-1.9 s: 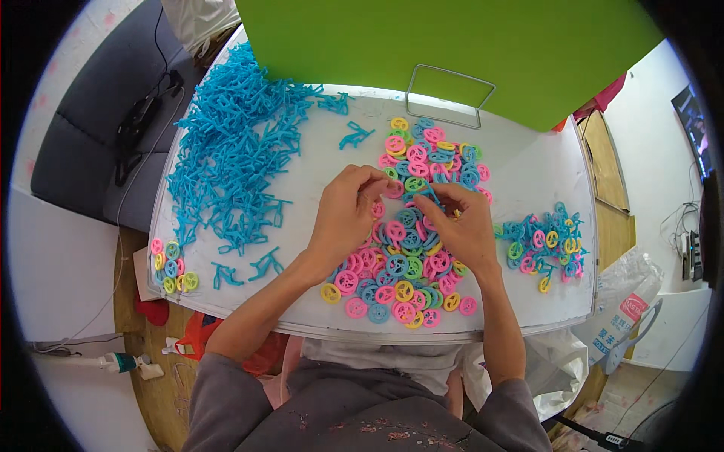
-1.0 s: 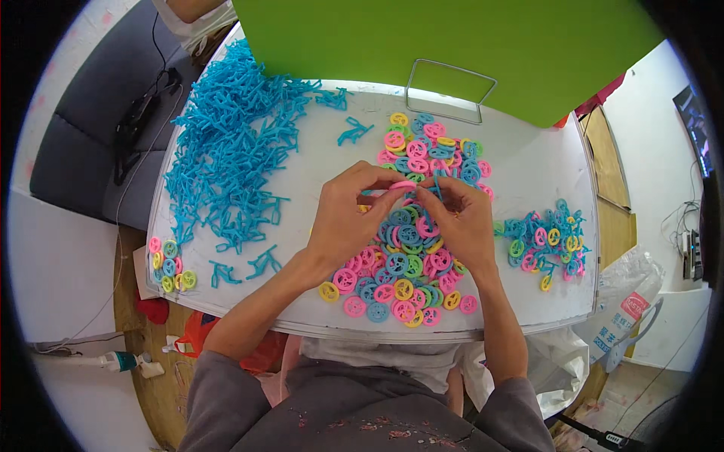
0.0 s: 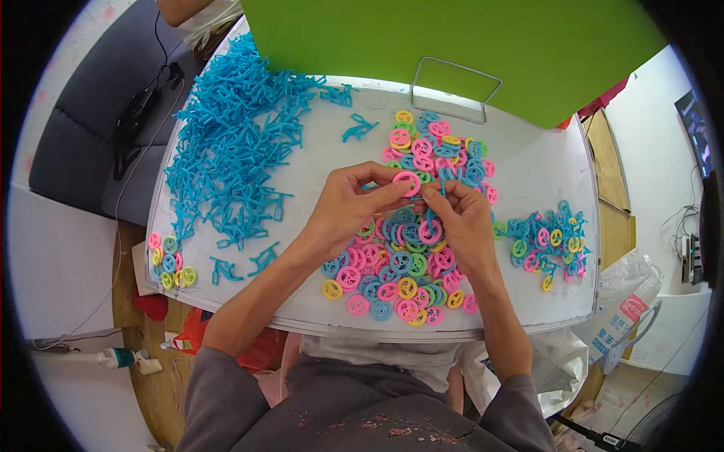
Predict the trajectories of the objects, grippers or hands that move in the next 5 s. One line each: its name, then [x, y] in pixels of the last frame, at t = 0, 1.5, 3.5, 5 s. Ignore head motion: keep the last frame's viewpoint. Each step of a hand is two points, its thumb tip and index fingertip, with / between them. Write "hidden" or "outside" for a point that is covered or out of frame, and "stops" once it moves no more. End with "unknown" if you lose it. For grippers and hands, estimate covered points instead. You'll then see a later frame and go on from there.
left hand: [404, 185]/[407, 181] [400, 179]/[405, 171] [393, 176]/[397, 158] [403, 191]/[400, 180]
right hand: [427, 189]/[420, 189] [421, 197]/[423, 189] [444, 197]/[441, 177] [449, 186]/[441, 175]

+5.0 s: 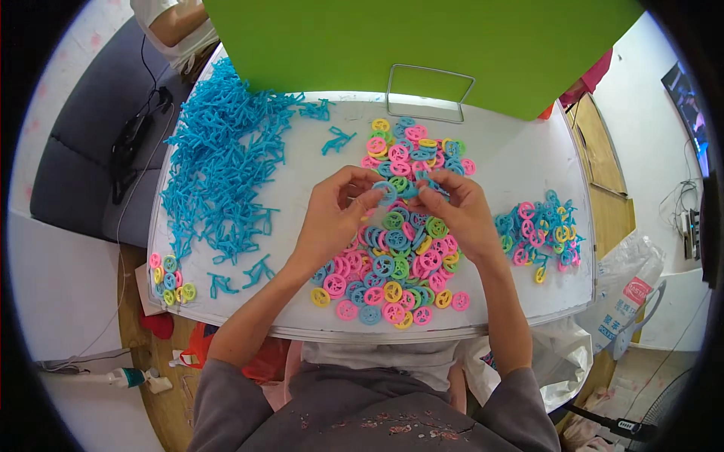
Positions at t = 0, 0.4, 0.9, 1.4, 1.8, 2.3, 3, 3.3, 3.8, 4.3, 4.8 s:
blue toy bike frame: [421, 186] [408, 190] [409, 198] [411, 196] [409, 198] [400, 200] [407, 200] [407, 199] [405, 198] [402, 199] [391, 220]
right hand: [425, 188]/[418, 179] [410, 195]/[407, 189] [402, 204]/[400, 195] [400, 200]/[400, 193] [399, 201]/[397, 195] [397, 206]/[396, 188] [402, 204]/[403, 194] [399, 201]/[400, 198] [399, 199]/[399, 195] [399, 201]/[403, 192] [407, 220]/[392, 201]

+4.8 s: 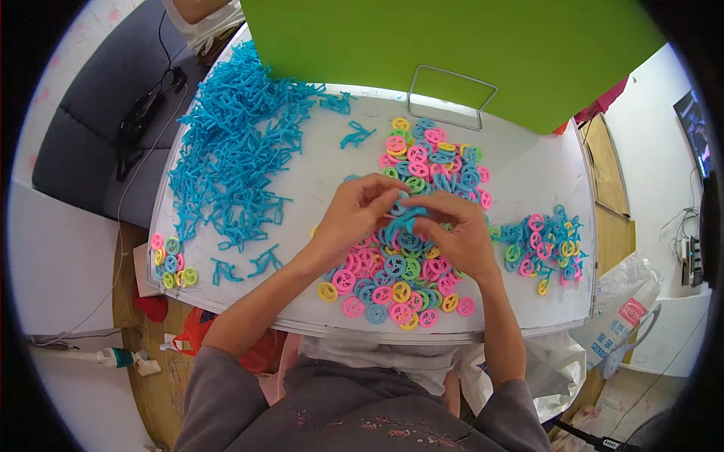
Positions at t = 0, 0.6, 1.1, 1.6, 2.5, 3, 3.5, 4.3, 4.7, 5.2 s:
blue toy bike frame: [407, 219] [422, 197] [419, 205] [418, 206] [425, 198] [429, 197] [421, 195] hidden hidden hidden
blue plastic wheel: hidden [378, 176] [390, 193] [387, 196] [400, 198] [403, 197] [398, 192] hidden hidden hidden
blue toy bike frame: [358, 136] [358, 136] [358, 136] [358, 136] [358, 136] [358, 136] [358, 136] [362, 146] [407, 189] [419, 190]
blue plastic wheel: [352, 181] [352, 181] [352, 181] [352, 181] [352, 181] [352, 181] [352, 181] [352, 181] [365, 176] [380, 170]
left hand: [393, 188]/[402, 184] [375, 175]/[370, 169] [390, 190]/[386, 192] [387, 189]/[382, 194] [391, 195]/[392, 193] [389, 193]/[390, 193] [396, 196]/[406, 176] [349, 153]/[352, 137] [379, 187]/[386, 176] [362, 185]/[362, 171]
right hand: [422, 221]/[409, 201] [432, 205]/[432, 191] [429, 210]/[423, 197] [429, 212]/[421, 200] [421, 205]/[421, 196] [422, 203]/[425, 195] [430, 203]/[429, 188] [537, 240]/[541, 214] [408, 199]/[409, 174] [422, 197]/[420, 184]

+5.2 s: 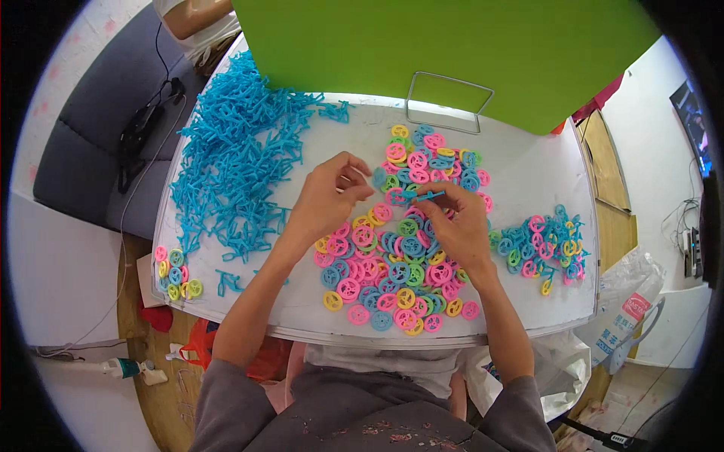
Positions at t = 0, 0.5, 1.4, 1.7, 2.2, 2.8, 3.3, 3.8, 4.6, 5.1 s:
blue toy bike frame: [419, 197] [424, 193] [415, 196] [416, 196] [419, 193] [423, 194] [456, 178] [450, 178] [430, 195] [429, 195]
blue plastic wheel: [379, 179] [374, 171] [391, 196] [400, 198] [401, 197] [407, 206] [444, 205] [455, 205] hidden hidden
blue plastic wheel: hidden hidden hidden hidden hidden hidden hidden [425, 211] [402, 195] [398, 196]
left hand: [361, 194]/[362, 179] [369, 178]/[373, 165] [386, 195]/[388, 193] [386, 197]/[391, 190] [387, 197]/[394, 190] [399, 196]/[408, 191] [420, 216]/[423, 201] [421, 218]/[420, 205] [399, 194]/[394, 190] [397, 191]/[393, 190]
right hand: [422, 203]/[419, 191] [428, 202]/[426, 190] [417, 207]/[414, 204] [420, 198]/[416, 202] [422, 197]/[417, 204] [429, 205]/[422, 182] [453, 185]/[451, 167] [452, 183]/[451, 172] [421, 203]/[425, 194] [417, 204]/[420, 198]

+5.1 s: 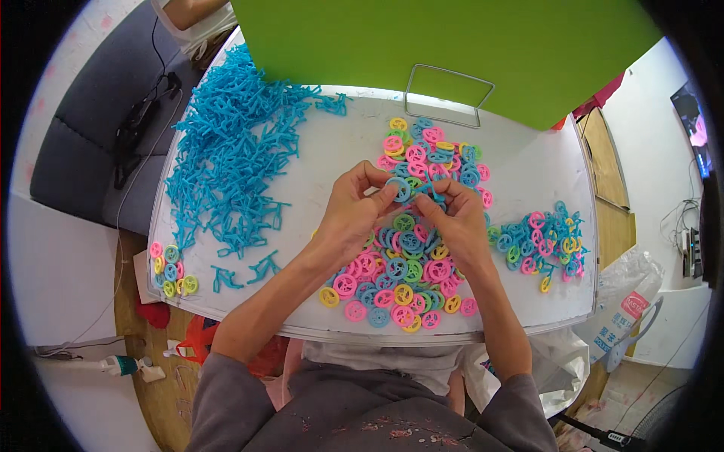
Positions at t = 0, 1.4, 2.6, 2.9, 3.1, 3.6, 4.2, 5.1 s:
blue toy bike frame: [429, 190] [415, 197] hidden hidden hidden hidden hidden hidden
blue toy bike frame: hidden hidden hidden [401, 202] [409, 198] [425, 186] [418, 197] [419, 189]
left hand: [396, 185]/[392, 184] [394, 184]/[397, 178] [308, 148]/[314, 134] [394, 182]/[401, 170] [380, 181]/[379, 174] [395, 184]/[389, 179] [398, 182]/[399, 186] [395, 188]/[401, 175]
right hand: [416, 198]/[419, 193] [433, 202]/[423, 188] [517, 203]/[517, 167] [402, 216]/[403, 176] [412, 208]/[411, 183] [427, 197]/[427, 172] [420, 202]/[421, 188] [426, 197]/[422, 181]

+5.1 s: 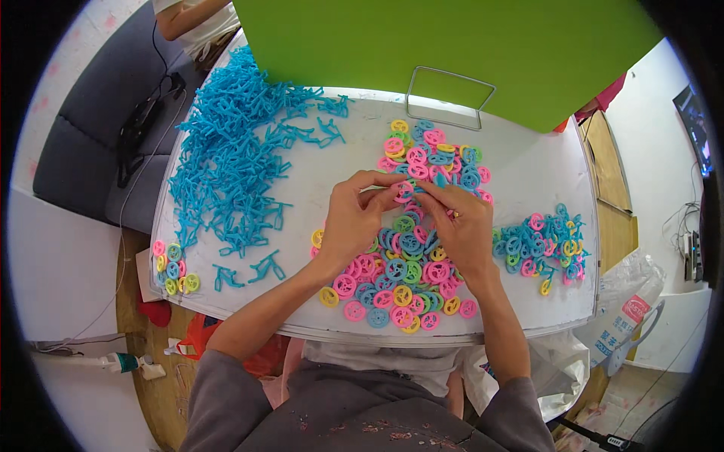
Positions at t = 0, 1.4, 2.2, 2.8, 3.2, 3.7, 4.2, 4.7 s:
blue toy bike frame: [419, 191] [419, 193] [438, 179] [447, 174] [444, 193] [429, 192] [431, 203] [425, 201]
pink plastic wheel: [403, 191] [402, 193] [405, 180] [434, 159] hidden hidden hidden hidden
pink plastic wheel: hidden hidden hidden [398, 180] [418, 205] [401, 185] [403, 195] [399, 197]
left hand: [395, 189]/[401, 177] [405, 194]/[407, 182] [388, 181]/[385, 168] [402, 185]/[397, 175] [420, 208]/[421, 197] [402, 180]/[405, 178] [404, 187]/[407, 193] [400, 193]/[399, 190]
right hand: [426, 198]/[422, 183] [424, 200]/[420, 179] [442, 189]/[445, 173] [443, 184]/[439, 171] [433, 189]/[438, 163] [424, 206]/[427, 182] [442, 210]/[433, 204] [413, 209]/[421, 208]

